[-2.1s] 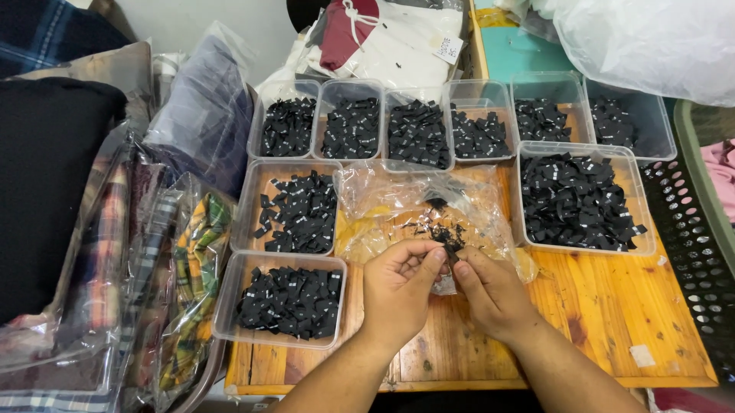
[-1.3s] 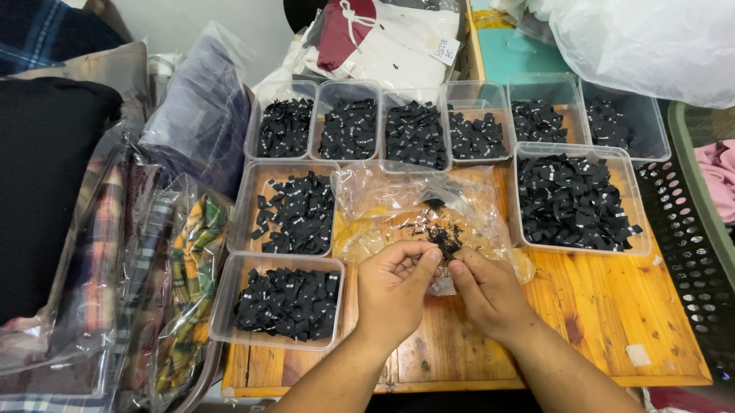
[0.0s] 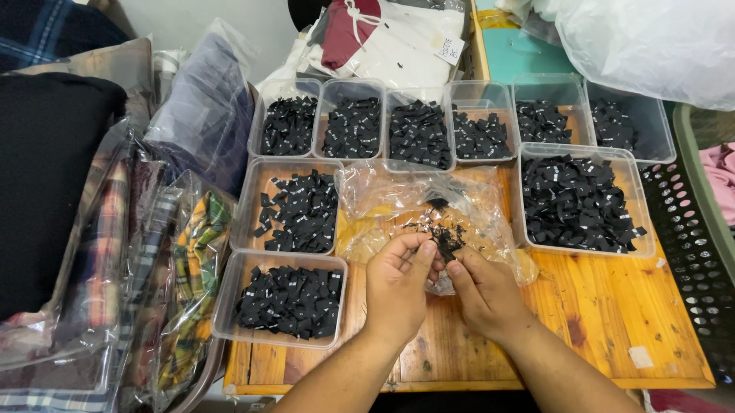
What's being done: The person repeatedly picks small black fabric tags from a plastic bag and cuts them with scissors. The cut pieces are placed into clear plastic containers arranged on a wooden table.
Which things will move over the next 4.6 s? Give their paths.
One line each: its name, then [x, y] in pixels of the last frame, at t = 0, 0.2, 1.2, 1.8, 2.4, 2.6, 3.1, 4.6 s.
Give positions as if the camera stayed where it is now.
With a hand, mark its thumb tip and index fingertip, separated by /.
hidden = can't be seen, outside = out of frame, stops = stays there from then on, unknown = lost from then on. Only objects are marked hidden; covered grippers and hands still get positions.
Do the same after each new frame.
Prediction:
small black thread snips: [450, 257] [451, 257] [454, 260] [454, 260] [454, 257] [466, 248] [467, 252] [466, 263]
small black fabric tag: [438, 242] [438, 242] [444, 249] [444, 249] [445, 248] [440, 242] [425, 252] [333, 265]
left hand: [432, 246]/[437, 243] [432, 245]/[437, 242] [437, 252]/[441, 248] [439, 253]/[442, 248] [438, 253]/[442, 245] [428, 249]/[441, 239] [397, 254]/[427, 242] [315, 274]/[324, 251]
right hand: [454, 266]/[447, 274] [454, 265]/[446, 273] [459, 266]/[459, 286] [459, 265]/[458, 284] [464, 260]/[462, 287] [484, 251]/[458, 273] [478, 259]/[463, 239] [451, 272]/[454, 223]

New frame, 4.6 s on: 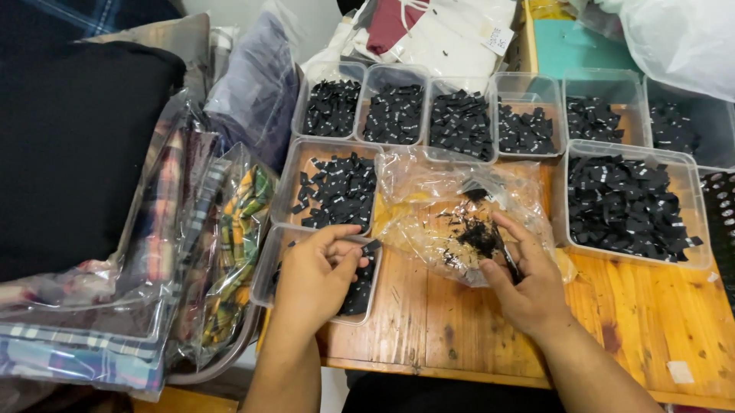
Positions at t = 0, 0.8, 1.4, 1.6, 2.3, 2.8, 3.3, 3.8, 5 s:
small black thread snips: [506, 256] [497, 259] [496, 261] [494, 259] [493, 260] [545, 273] hidden hidden [529, 225]
small black fabric tag: [372, 245] [419, 174] hidden hidden hidden hidden hidden hidden hidden
left hand: [354, 253]/[364, 231] [398, 163]/[412, 144] [403, 102]/[415, 97] [422, 109]/[432, 103] [381, 120]/[396, 114] [412, 121]/[409, 111] [530, 297]/[520, 265] [518, 280]/[521, 260] [494, 239]/[492, 227]
right hand: [490, 263]/[498, 214] [478, 266]/[476, 236] [479, 269]/[476, 238] [477, 269]/[475, 237] [476, 270]/[475, 238] [535, 256]/[520, 251] [589, 186]/[593, 191] [591, 184]/[592, 191] [496, 240]/[494, 241]

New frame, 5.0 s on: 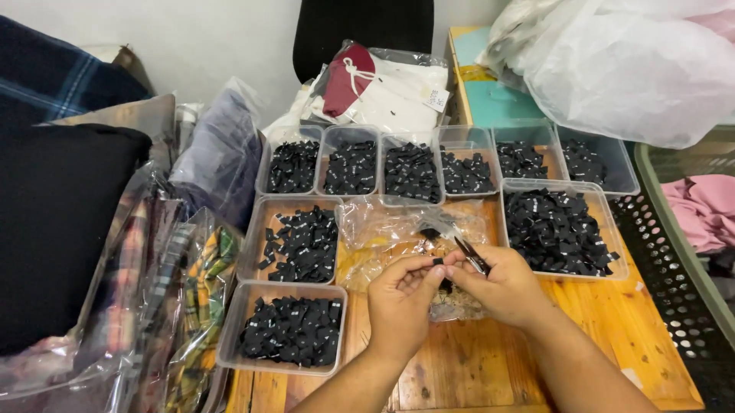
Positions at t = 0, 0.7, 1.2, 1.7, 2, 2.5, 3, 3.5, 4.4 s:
small black thread snips: [472, 256] [448, 268] [445, 275] [444, 278] [444, 278] [442, 279] [444, 280] [454, 274] [470, 271]
left hand: [442, 271]/[438, 261] [423, 265]/[427, 259] [429, 271]/[435, 270] [427, 274]/[433, 277] [430, 276]/[435, 277] [428, 275]/[434, 279] [430, 274]/[435, 279] [428, 269]/[433, 260] [426, 269]/[434, 253]
right hand: [446, 272]/[445, 273] [455, 274]/[445, 288] [452, 282]/[447, 296] [449, 284]/[447, 299] [448, 285]/[455, 302] [446, 283]/[464, 305] [446, 283]/[465, 305] [458, 276]/[446, 289] [448, 281]/[449, 279]

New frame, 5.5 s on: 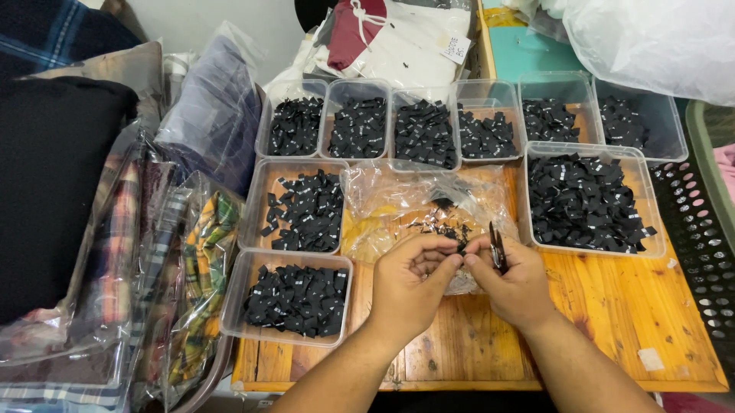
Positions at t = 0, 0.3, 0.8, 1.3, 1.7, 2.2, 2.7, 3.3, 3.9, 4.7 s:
small black thread snips: [497, 249] [497, 249] [460, 262] [457, 261] [457, 259] [457, 259] [456, 256] [455, 252] [455, 254] [467, 249]
small black fabric tag: [461, 249] [463, 251] [444, 243] [449, 248] [450, 247] [451, 247] [449, 247] [448, 244] [448, 245] [439, 242]
left hand: [456, 257]/[456, 242] [456, 253]/[458, 246] [438, 243]/[440, 239] [444, 251]/[447, 249] [443, 250]/[447, 247] [446, 253]/[447, 249] [444, 250]/[447, 249] [443, 246]/[446, 245] [443, 245]/[446, 241] [422, 242]/[442, 236]
right hand: [466, 256]/[466, 250] [470, 253]/[466, 246] [467, 263]/[452, 283] [462, 267]/[460, 284] [462, 265]/[462, 286] [462, 265]/[461, 284] [461, 263]/[464, 286] [459, 257]/[465, 283] [462, 254]/[456, 281] [482, 249]/[456, 260]

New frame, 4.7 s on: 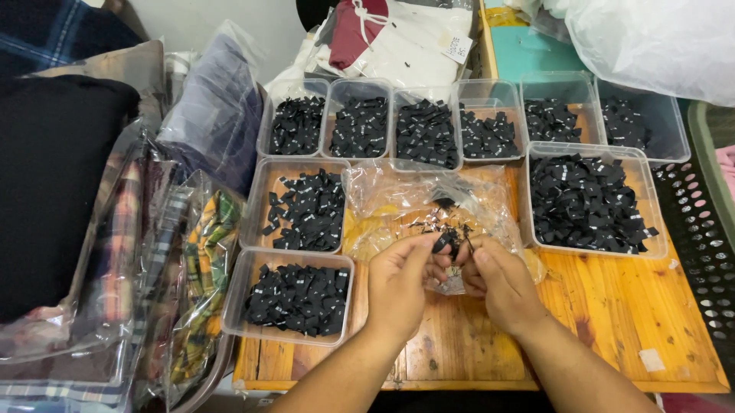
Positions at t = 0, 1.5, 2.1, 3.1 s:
small black thread snips: [470, 249] [485, 266] [483, 269] hidden
left hand: [425, 242]/[445, 235] [335, 149]/[351, 148] [330, 149]/[344, 142] [464, 284]/[481, 261]
right hand: [485, 249]/[459, 260] [466, 272]/[466, 247] [461, 275]/[464, 247] [555, 178]/[548, 172]

